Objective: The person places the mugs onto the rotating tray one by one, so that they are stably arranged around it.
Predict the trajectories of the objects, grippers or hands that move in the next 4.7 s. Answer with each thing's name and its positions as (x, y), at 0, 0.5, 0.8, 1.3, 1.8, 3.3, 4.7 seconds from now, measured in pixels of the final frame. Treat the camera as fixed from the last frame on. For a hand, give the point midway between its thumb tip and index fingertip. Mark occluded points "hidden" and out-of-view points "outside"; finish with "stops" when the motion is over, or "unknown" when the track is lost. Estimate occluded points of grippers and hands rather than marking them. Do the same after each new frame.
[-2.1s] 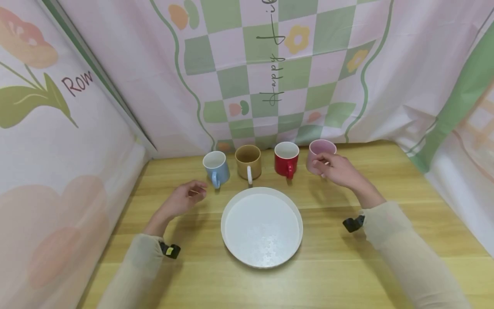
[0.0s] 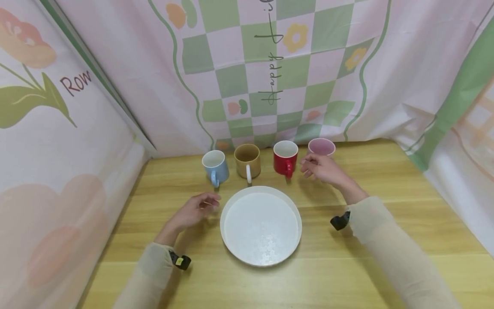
right hand: (312, 163) (309, 164) (308, 165) (303, 170) (299, 169) (304, 169) (307, 172)

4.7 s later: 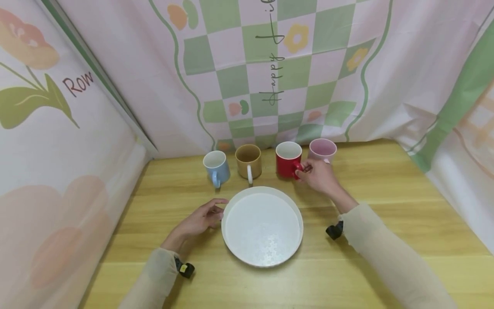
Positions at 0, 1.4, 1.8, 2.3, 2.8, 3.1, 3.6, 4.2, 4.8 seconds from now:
red mug: (289, 160) (278, 170) (273, 175) (263, 182) (255, 188) (249, 193) (243, 200) (239, 203) (239, 204)
right hand: (308, 173) (304, 184) (300, 189) (293, 195) (285, 200) (281, 204) (274, 210) (270, 213) (268, 210)

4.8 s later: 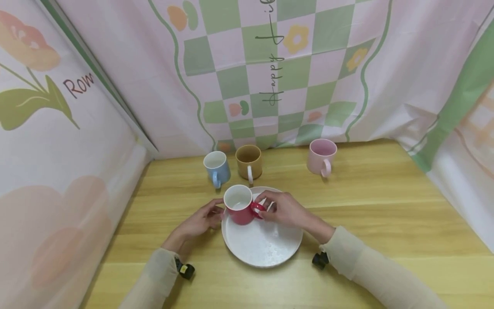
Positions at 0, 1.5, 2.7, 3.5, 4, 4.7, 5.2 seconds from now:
right hand: (268, 210) (268, 194) (279, 185) (295, 179) (303, 175) (317, 170) (324, 167)

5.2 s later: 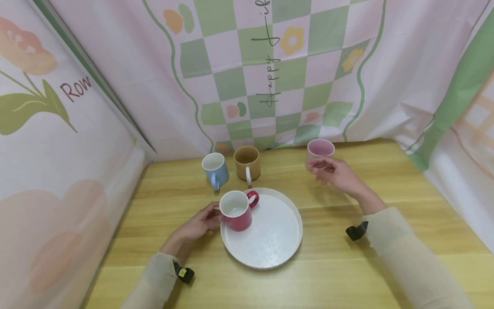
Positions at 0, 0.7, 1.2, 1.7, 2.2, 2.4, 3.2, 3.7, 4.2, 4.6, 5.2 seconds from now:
pink mug: (320, 153) (320, 153) (320, 153) (320, 153) (319, 156) (320, 156) (320, 156) (320, 156) (315, 157) (311, 159) (306, 161)
right hand: (322, 167) (331, 164) (336, 164) (340, 165) (337, 166) (335, 167) (335, 168) (338, 169) (336, 169) (332, 171) (328, 173)

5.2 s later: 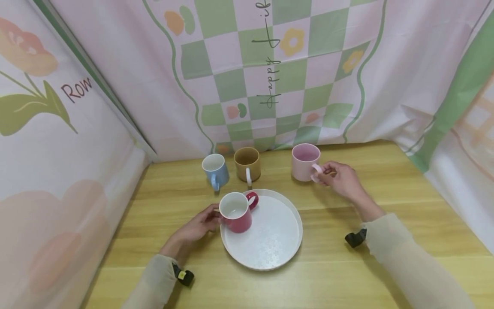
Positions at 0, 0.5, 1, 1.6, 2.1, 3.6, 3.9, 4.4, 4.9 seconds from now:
pink mug: (306, 162) (298, 164) (292, 166) (285, 172) (282, 175) (270, 199) (267, 200) stops
right hand: (328, 174) (323, 176) (318, 179) (313, 185) (312, 189) (303, 209) (300, 209) stops

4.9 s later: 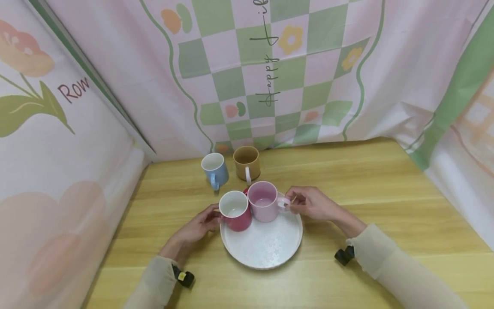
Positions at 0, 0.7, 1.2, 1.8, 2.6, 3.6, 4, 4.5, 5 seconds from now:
left hand: (233, 214) (233, 214) (233, 213) (233, 213) (230, 208) (219, 193) (218, 189) (220, 184) (220, 183)
right hand: (297, 208) (295, 200) (295, 197) (297, 197) (303, 202) (303, 205) stops

